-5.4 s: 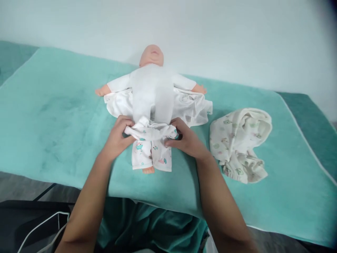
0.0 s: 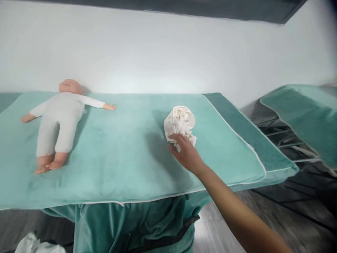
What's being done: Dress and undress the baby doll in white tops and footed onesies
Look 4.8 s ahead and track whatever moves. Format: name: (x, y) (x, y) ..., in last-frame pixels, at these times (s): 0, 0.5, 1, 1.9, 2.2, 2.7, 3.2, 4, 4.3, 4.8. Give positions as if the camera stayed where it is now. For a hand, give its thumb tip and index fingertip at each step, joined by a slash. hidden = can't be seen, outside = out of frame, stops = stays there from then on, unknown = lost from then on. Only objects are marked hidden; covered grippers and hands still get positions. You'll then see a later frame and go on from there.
cream patterned long-sleeve top: (179, 125) (181, 127) (142, 133) (133, 147) (129, 153) (138, 144) (127, 121) (135, 142) (136, 141) (136, 130)
right hand: (170, 146)/(167, 139) (186, 126)/(186, 126) (137, 152)/(131, 141) (155, 138)/(152, 127) (137, 131)/(135, 132) (185, 137)/(189, 130) (143, 112)/(135, 110) (157, 121)/(153, 115) (144, 125)/(142, 122) (143, 120)/(144, 111)

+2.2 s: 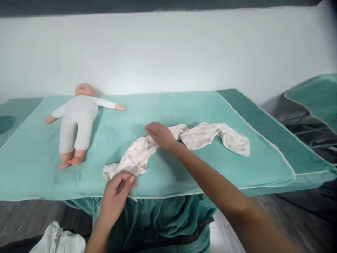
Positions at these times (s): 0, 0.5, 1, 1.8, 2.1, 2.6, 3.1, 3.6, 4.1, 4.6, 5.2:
cream patterned long-sleeve top: (141, 151) (149, 143) (140, 120) (146, 141) (146, 140) (145, 129) (146, 129) (143, 131) stops
left hand: (133, 174)/(135, 179) (132, 145)/(131, 139) (109, 124)/(115, 117) (122, 127)/(122, 120) (134, 129)/(137, 126) (135, 122)/(133, 115) (135, 122)/(132, 115) (141, 143)/(139, 146) (136, 143)/(136, 150) (133, 142)/(133, 150) (132, 142)/(132, 150)
right hand: (148, 130)/(146, 131) (198, 136)/(202, 129) (155, 110)/(147, 109) (168, 120)/(164, 114) (154, 124)/(152, 121) (153, 119)/(154, 111) (155, 119)/(155, 113) (140, 127)/(140, 120) (142, 130)/(140, 124) (170, 144)/(170, 142) (151, 136)/(149, 134)

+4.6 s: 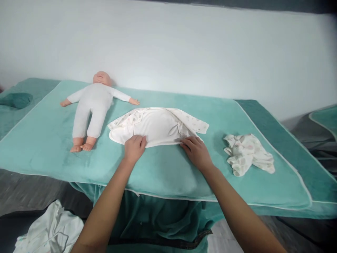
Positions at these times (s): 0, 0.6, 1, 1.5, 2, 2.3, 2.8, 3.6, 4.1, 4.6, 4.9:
left hand: (144, 137)/(142, 145) (143, 136)/(141, 145) (143, 136)/(141, 145) (142, 136)/(140, 145) (134, 132)/(136, 136) (115, 127)/(113, 123) (112, 129)/(112, 120) (125, 130)/(124, 129) (154, 134)/(155, 132) (154, 137)/(156, 133) (150, 131)/(151, 130)
right hand: (181, 144)/(181, 143) (163, 133)/(161, 131) (148, 118)/(148, 114) (147, 115)/(149, 107) (146, 117)/(145, 112) (145, 118)/(143, 113) (143, 120)/(141, 115) (144, 119)/(142, 112) (148, 113)/(146, 108) (150, 113)/(148, 110) (152, 108)/(151, 106)

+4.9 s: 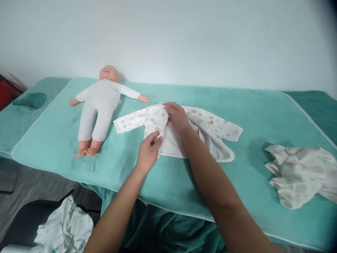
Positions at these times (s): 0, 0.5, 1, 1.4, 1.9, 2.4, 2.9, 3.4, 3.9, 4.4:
left hand: (161, 137)/(162, 135) (135, 140)/(137, 132) (155, 125)/(156, 118) (154, 117)/(153, 109) (155, 119)/(157, 116) (155, 117)/(155, 110) stops
right hand: (164, 108)/(163, 105) (156, 114)/(152, 112) (158, 119)/(154, 109) (166, 114)/(164, 107) (196, 115)/(199, 113) (201, 109)/(205, 112) (198, 123)/(202, 126) (200, 122)/(205, 109) (205, 115)/(201, 107) (195, 114)/(194, 107)

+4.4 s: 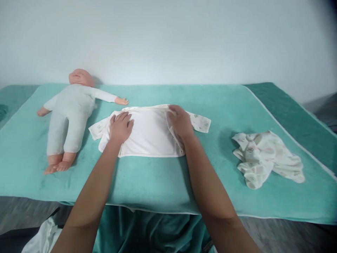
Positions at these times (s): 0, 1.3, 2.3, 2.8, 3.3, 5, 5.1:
cream patterned long-sleeve top: (151, 131) (151, 131) (150, 131) (150, 131) (145, 130) (127, 138) (127, 138)
left hand: (132, 121)/(133, 115) (132, 120)/(133, 115) (132, 120)/(133, 115) (126, 130)/(129, 127) (172, 156)/(167, 147) (58, 113)/(73, 116) (56, 114)/(75, 116)
right hand: (170, 114)/(169, 108) (209, 107)/(212, 103) (189, 116)/(187, 109) (182, 139)/(181, 132) (181, 136)/(183, 128) (79, 86)/(90, 89) (71, 87)/(80, 87)

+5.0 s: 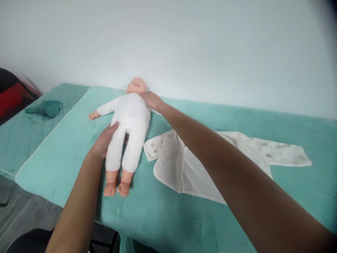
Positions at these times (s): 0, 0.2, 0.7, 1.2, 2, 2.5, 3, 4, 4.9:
baby doll: (131, 118) (130, 119) (208, 153) (240, 169) (244, 169) (232, 168) (232, 162) (233, 152) (224, 163)
cream patterned long-sleeve top: (197, 170) (197, 170) (197, 170) (197, 170) (195, 163) (197, 168) (198, 165) (198, 167) (235, 174)
left hand: (118, 121)/(124, 124) (117, 122)/(128, 125) (215, 175)/(192, 148) (216, 162)/(211, 162) (175, 142)/(175, 143) (175, 141)/(174, 143) (188, 145)/(187, 145) (186, 143)/(185, 144) (246, 229)/(242, 208)
right hand: (136, 92)/(141, 95) (132, 93)/(135, 93) (204, 101)/(204, 96) (238, 119)/(233, 109) (207, 135)/(197, 133) (205, 137)/(200, 135) unknown

